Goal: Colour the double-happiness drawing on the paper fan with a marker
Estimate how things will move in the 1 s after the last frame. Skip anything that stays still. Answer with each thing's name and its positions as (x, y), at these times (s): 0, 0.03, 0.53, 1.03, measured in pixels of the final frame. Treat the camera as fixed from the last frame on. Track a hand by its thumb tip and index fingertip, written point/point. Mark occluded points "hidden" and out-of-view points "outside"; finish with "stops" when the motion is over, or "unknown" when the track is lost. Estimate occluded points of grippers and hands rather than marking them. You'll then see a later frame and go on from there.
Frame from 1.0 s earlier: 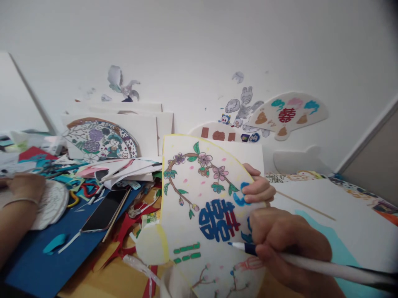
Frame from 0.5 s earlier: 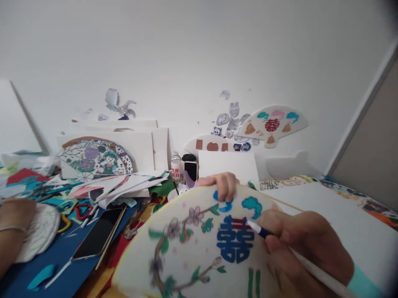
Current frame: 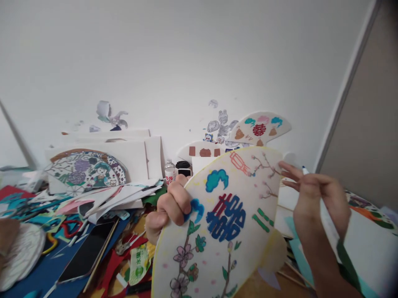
painted paper fan with blue double-happiness symbol: (221, 225) (221, 224) (215, 238) (208, 251)
white marker with blue tip: (326, 217) (324, 216) (292, 213) (294, 261)
left hand: (161, 218)/(179, 228) (160, 219)/(178, 228) (178, 190)/(200, 191) (183, 194)/(192, 202)
right hand: (308, 179)/(298, 183) (305, 176)/(298, 181) (253, 190)/(281, 185) (275, 240)/(247, 257)

